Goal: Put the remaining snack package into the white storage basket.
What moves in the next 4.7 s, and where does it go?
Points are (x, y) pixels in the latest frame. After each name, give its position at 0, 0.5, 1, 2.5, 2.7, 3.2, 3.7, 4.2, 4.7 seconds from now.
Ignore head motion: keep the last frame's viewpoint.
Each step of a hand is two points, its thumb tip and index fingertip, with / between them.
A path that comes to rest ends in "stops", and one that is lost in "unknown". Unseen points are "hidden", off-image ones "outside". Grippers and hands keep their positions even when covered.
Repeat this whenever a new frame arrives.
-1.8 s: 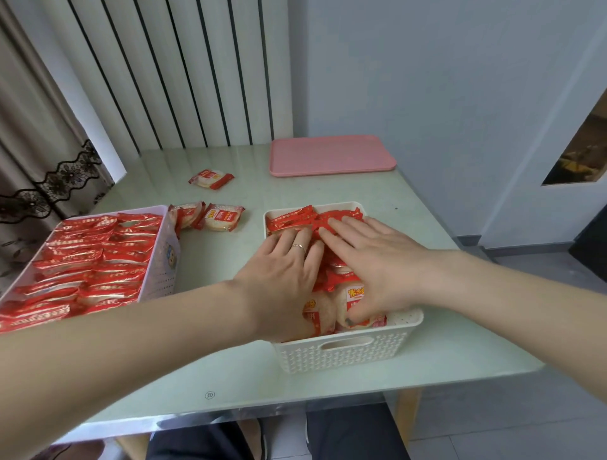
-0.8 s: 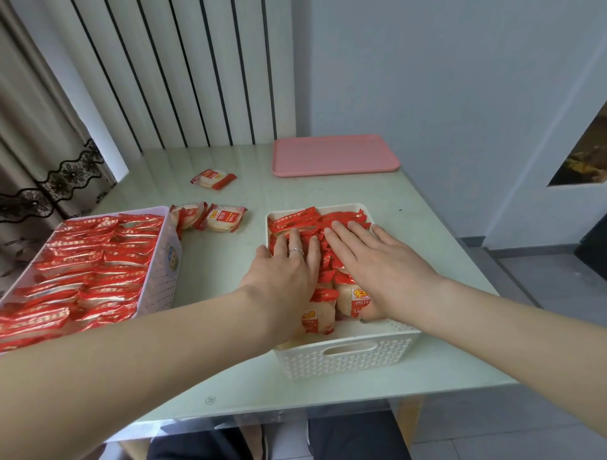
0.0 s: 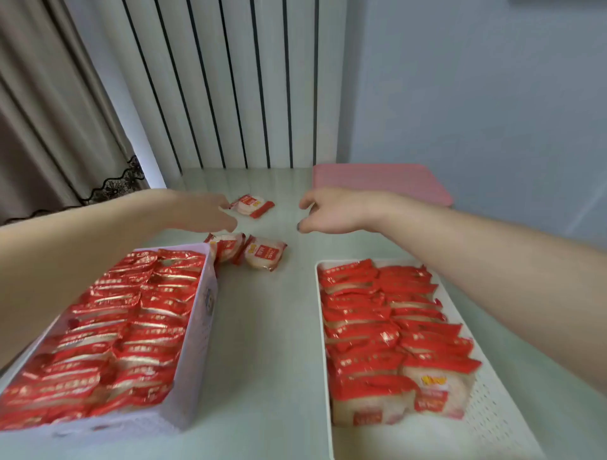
pair of red rice cracker packets: (225, 248) (228, 245) (234, 239) (227, 231) (226, 219) (332, 238) (389, 323) (374, 312) (381, 298)
red rice cracker packet: (265, 253) (266, 254) (272, 188) (243, 201) (255, 198) (395, 198) (403, 266) (418, 285) (418, 285)
red rice cracker packet: (251, 206) (251, 206) (251, 206) (253, 218) (262, 217) (393, 226) (418, 283) hidden hidden
left hand: (230, 228)/(226, 205) (219, 259)/(208, 240) (240, 232)/(240, 227) (228, 228)/(224, 222) (230, 215)/(223, 210) (345, 224)/(357, 217) (404, 326)/(402, 299) (395, 319)/(381, 279) (371, 267)/(369, 268)
right hand: (301, 227)/(302, 206) (254, 256)/(271, 244) (260, 189)/(271, 189) (236, 206)/(245, 208) (249, 203)/(259, 204) (392, 200)/(386, 193) (429, 245)/(420, 231) (392, 296)/(401, 232) (402, 283)/(404, 257)

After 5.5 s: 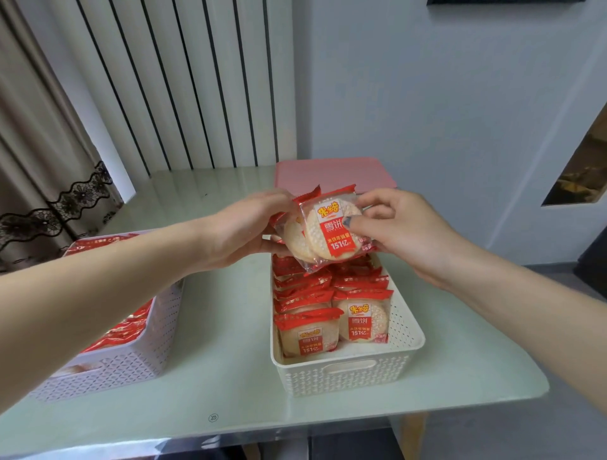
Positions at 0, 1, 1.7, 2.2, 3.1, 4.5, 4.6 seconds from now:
pair of red rice cracker packets: (324, 230) (317, 328) (317, 344) stops
red rice cracker packet: (338, 232) (338, 232) (331, 238) (338, 235) (345, 231) (353, 226) (354, 229)
red rice cracker packet: hidden hidden hidden hidden (352, 200) (320, 217) (327, 211)
left hand: (299, 207)/(309, 217) (308, 342)/(322, 292) (301, 339)/(296, 319) (338, 246)/(320, 233) (320, 216)/(325, 224) (331, 177)/(332, 197) (349, 176)/(347, 201)
right hand: (343, 221)/(345, 208) (330, 323)/(328, 295) (350, 253)/(344, 245) (340, 238)/(347, 200) (360, 218)/(351, 201) (362, 214)/(352, 200) (361, 218)/(356, 200)

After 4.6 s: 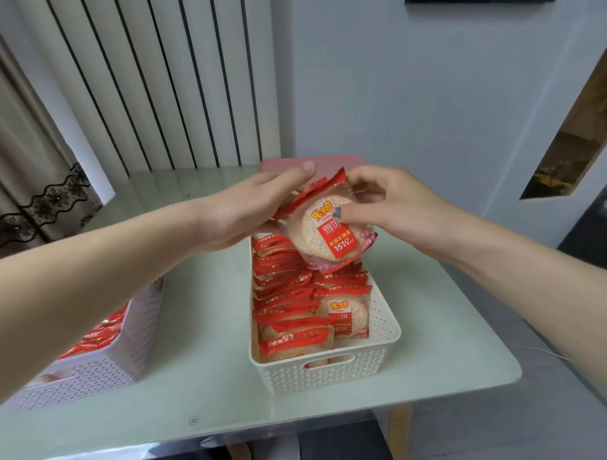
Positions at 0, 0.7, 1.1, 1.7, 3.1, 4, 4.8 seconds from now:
white storage basket: (320, 316) (320, 316) (320, 316) (320, 316) (320, 316) (320, 316) (324, 301)
red rice cracker packet: (330, 226) (375, 287) (358, 301) (351, 316) (359, 331) stops
red rice cracker packet: (303, 209) (376, 253) (339, 273) (334, 284) (355, 317) stops
left hand: (323, 173)/(322, 198) (337, 317)/(320, 282) (328, 364)/(334, 331) (311, 332)/(327, 326) (304, 342)/(299, 251) (317, 278)/(299, 243) (263, 267)/(275, 283)
right hand: (337, 214)/(333, 197) (386, 274)/(359, 236) (366, 286)/(333, 250) (365, 301)/(335, 268) (302, 247)/(303, 226) (310, 245)/(315, 233) (347, 233)/(340, 254)

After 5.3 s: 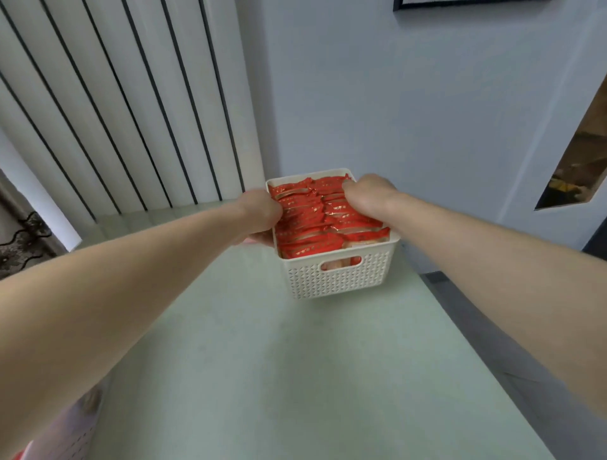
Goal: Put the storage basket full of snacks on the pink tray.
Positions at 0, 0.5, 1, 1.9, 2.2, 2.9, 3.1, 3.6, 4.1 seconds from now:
white storage basket: (328, 235) (331, 190) (339, 195) stops
purple storage basket: (62, 432) hidden hidden outside outside (140, 324) (192, 254) (262, 189) (264, 199)
left hand: (274, 211)/(289, 219) (294, 170)/(302, 178) (308, 175)/(305, 186) unknown
right hand: (348, 179)/(354, 192) (346, 151)/(351, 162) (351, 154)/(358, 162) (49, 344)/(78, 337) (74, 354)/(66, 357) (188, 259)/(201, 255) (220, 204)/(224, 212) (270, 160)/(284, 161) (272, 169)/(283, 170)

